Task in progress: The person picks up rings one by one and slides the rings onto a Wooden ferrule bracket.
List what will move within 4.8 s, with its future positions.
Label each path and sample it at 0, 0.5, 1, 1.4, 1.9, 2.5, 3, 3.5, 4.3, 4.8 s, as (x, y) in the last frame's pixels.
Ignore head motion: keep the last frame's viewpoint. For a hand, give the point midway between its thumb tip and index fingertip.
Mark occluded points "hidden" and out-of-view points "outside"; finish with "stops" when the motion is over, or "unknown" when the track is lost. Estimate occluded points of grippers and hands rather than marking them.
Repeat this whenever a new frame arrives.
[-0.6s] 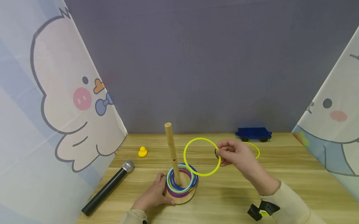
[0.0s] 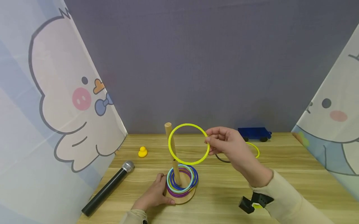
yellow plastic ring: (189, 144) (179, 134) (180, 146) (183, 168) (181, 177) stops
black plastic ring: (224, 156) (224, 156) (224, 156) (224, 156) (224, 156) (224, 156) (227, 155) (232, 174) (234, 188) (219, 170)
right hand: (206, 139) (197, 129) (195, 141) (196, 164) (194, 173) (220, 167) (230, 171) (245, 184) (247, 185) (231, 166)

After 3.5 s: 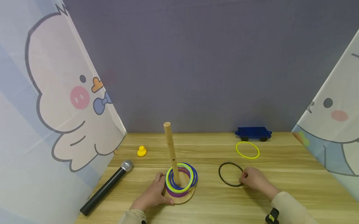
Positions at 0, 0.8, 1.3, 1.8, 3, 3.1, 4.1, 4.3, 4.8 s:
black plastic ring: (231, 174) (233, 189) (218, 171) (200, 158) (177, 148) (178, 151) (179, 178) stops
right hand: (245, 185) (247, 186) (231, 166) (215, 150) (192, 143) (192, 147) (197, 171) (211, 167) (244, 161)

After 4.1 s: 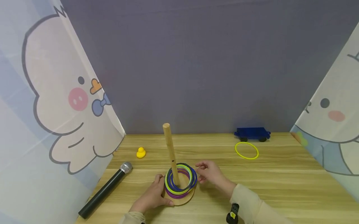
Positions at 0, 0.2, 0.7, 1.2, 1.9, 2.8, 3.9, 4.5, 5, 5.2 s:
yellow plastic ring: (247, 151) (247, 151) (247, 151) (235, 174) (235, 187) (208, 176) (177, 139) (182, 170) (180, 178) (179, 178)
right hand: (196, 172) (210, 168) (244, 162) (248, 178) (249, 186) (219, 169) (193, 135) (194, 167) (191, 175) (193, 174)

